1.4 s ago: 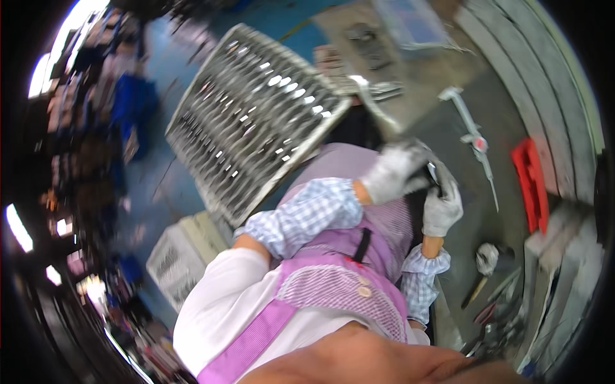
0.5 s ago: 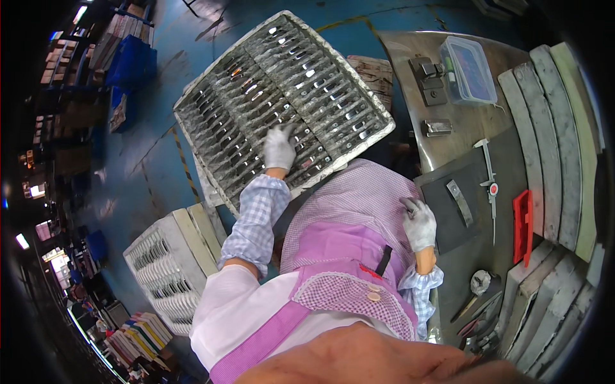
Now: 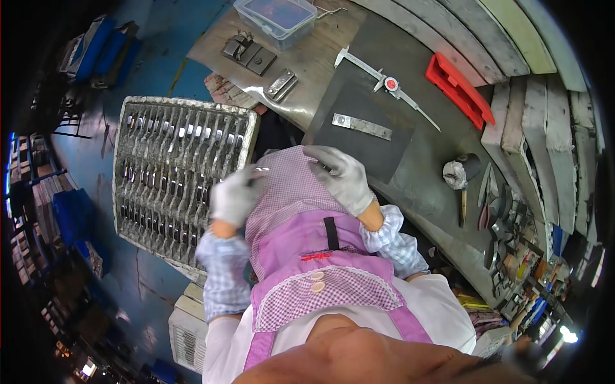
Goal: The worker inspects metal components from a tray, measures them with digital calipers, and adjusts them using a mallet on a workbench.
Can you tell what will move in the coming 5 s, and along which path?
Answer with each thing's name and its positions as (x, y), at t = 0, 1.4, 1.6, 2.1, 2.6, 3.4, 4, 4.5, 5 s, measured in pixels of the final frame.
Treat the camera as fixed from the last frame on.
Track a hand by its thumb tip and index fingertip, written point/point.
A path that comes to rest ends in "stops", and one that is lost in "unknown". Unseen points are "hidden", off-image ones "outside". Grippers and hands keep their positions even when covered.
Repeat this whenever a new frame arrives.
chrome metal handle: (258, 171) (351, 127) (352, 139) (189, 186) hidden hidden hidden hidden hidden
chrome metal handle: hidden hidden hidden hidden (225, 181) (360, 128) (354, 126) (180, 192) hidden
left hand: (258, 178)/(251, 168) (340, 143)/(332, 115) (347, 151)/(343, 128) (186, 187)/(182, 180) (230, 179)/(225, 174) (345, 143)/(338, 113) (348, 145)/(338, 116) (179, 191)/(176, 184) (175, 187)/(169, 188)
right hand: (309, 174)/(304, 160) (370, 140)/(377, 124) (355, 148)/(348, 135) (311, 159)/(299, 151) (296, 169)/(285, 155) (380, 139)/(379, 131) (372, 139)/(368, 125) (314, 152)/(305, 142) (314, 163)/(304, 156)

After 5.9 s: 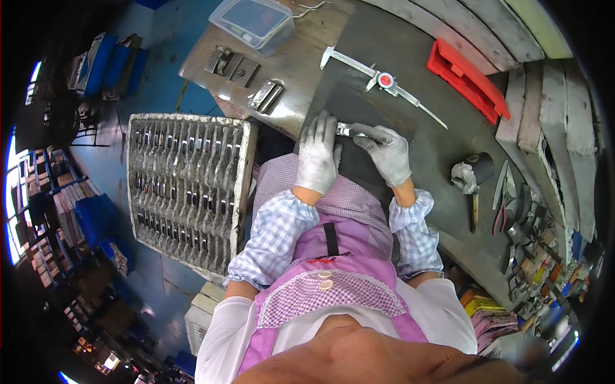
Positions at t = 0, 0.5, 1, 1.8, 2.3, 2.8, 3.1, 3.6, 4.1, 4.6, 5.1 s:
rubber mallet with cloth-wrapped head: (472, 179) (472, 179) (472, 179) (472, 179) (464, 158) (460, 163) (465, 173) stops
chrome metal handle: (344, 130) (356, 132) (353, 130) (364, 181) (366, 155) (386, 164) (339, 128) (351, 131) (353, 131) (321, 162) (177, 188)
left hand: (338, 146)/(333, 119) (344, 145)/(330, 114) (342, 144)/(328, 114) (358, 190)/(353, 177) (369, 155)/(360, 151) (382, 176)/(372, 163) (330, 146)/(325, 129) (340, 151)/(332, 123) (341, 149)/(327, 120) (316, 175)/(310, 150) (183, 188)/(177, 182)
right hand: (357, 142)/(357, 128) (387, 140)/(388, 131) (375, 150)/(378, 136) (399, 185)/(402, 168) (447, 178)/(451, 176) (433, 188)/(441, 169) (356, 143)/(355, 133) (368, 137)/(367, 127) (377, 146)/(378, 134) (331, 159)/(321, 148) (323, 159)/(317, 150)

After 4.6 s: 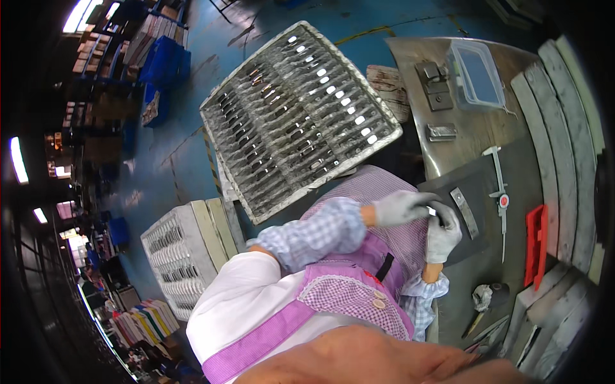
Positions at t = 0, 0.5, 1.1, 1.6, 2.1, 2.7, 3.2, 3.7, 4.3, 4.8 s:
rubber mallet with cloth-wrapped head: (484, 301) (484, 301) (484, 301) (484, 301) (484, 301) (484, 301) (487, 299) (471, 298) (487, 292) (487, 292)
chrome metal handle: (431, 210) (284, 110) hidden hidden hidden hidden hidden hidden hidden hidden
chrome metal handle: hidden hidden (405, 197) (461, 204) (463, 212) (464, 213) (464, 215) (443, 213) (463, 206) (461, 206)
left hand: (421, 216)/(433, 196) (288, 114)/(288, 106) (398, 194)/(406, 183) (446, 207)/(464, 191) (446, 210)/(460, 187) (446, 210)/(461, 188) (459, 221)/(467, 210) (444, 214)/(443, 211) (449, 211)/(456, 196) (444, 210)/(459, 189)
right hand: (437, 215)/(439, 201) (430, 209)/(431, 198) (408, 204)/(418, 187) (465, 215)/(468, 210) (467, 234)/(473, 229) (469, 235)/(475, 231) (484, 305)/(497, 309) (463, 277)/(479, 272) (461, 223)/(464, 216) (470, 222)/(471, 215)

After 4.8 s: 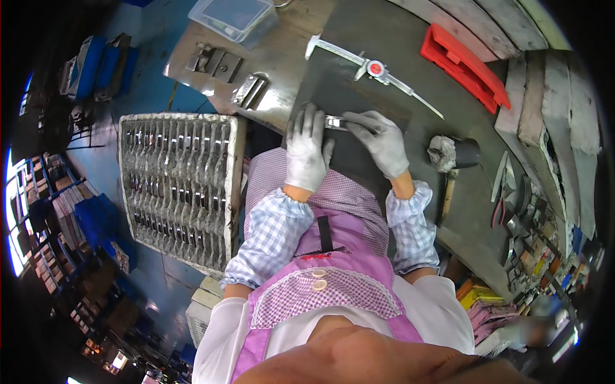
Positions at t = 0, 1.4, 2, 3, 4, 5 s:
chrome metal handle: (334, 122) (163, 185) hidden hidden hidden hidden
chrome metal handle: hidden hidden (157, 184) (318, 119) (347, 123) (156, 182)
left hand: (328, 140)/(316, 111) (163, 186)/(161, 182) (164, 188)/(159, 188) (309, 129)/(303, 111) (329, 138)/(316, 110) (162, 180)/(159, 181)
right hand: (357, 126)/(354, 119) (351, 134)/(346, 124) (350, 138)/(343, 125) (335, 124)/(338, 119) (372, 137)/(374, 119) (423, 137)/(427, 122)

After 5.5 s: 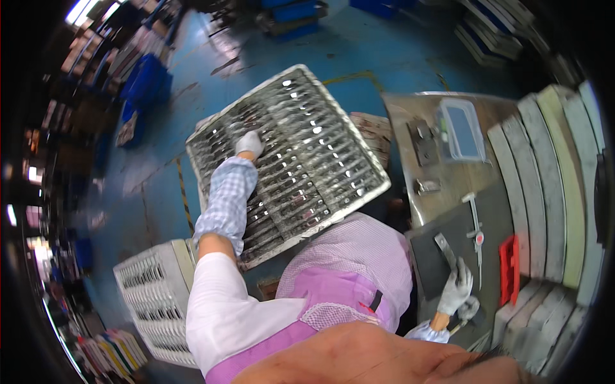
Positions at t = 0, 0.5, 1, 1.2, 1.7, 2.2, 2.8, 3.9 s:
chrome metal handle: (258, 134) (408, 253) (442, 248) (442, 251) (441, 247) (261, 134) hidden hidden
chrome metal handle: hidden hidden hidden hidden hidden hidden (251, 125) (445, 250)
left hand: (262, 144)/(256, 138) (398, 251)/(403, 243) (426, 250)/(441, 233) (428, 252)/(440, 230) (428, 257)/(441, 234) (265, 140)/(267, 135) (262, 133)/(257, 128) (426, 248)/(439, 228)
right hand: (455, 270)/(460, 259) (412, 254)/(415, 243) (452, 262)/(455, 255) (447, 267)/(452, 262) (441, 262)/(449, 251) (417, 244)/(415, 235) (402, 256)/(401, 247) (452, 264)/(455, 258)

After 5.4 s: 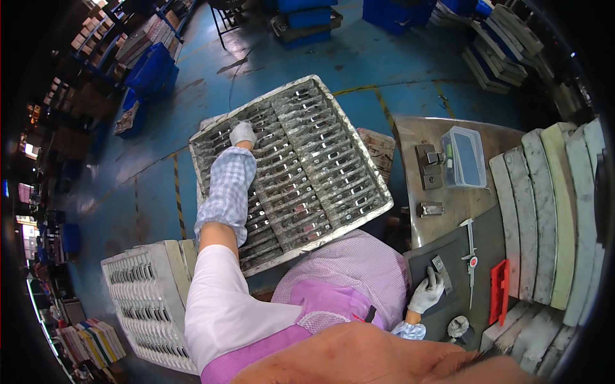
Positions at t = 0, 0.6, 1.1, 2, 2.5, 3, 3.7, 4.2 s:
chrome metal handle: hidden hidden (253, 118) (391, 258) (437, 264) (438, 275) (437, 283) (425, 286)
left hand: (258, 133)/(256, 128) (252, 125)/(254, 115) (254, 130)/(248, 120) (384, 257)/(390, 248) (426, 267)/(438, 256) (424, 273)/(440, 256) (430, 283)/(446, 273) (433, 286)/(428, 280)
right hand: (427, 281)/(430, 270) (424, 278)/(427, 268) (422, 278)/(425, 269) (395, 263)/(400, 249) (444, 276)/(443, 273) (441, 291)/(447, 287) (436, 287)/(447, 277) (447, 324)/(446, 326)

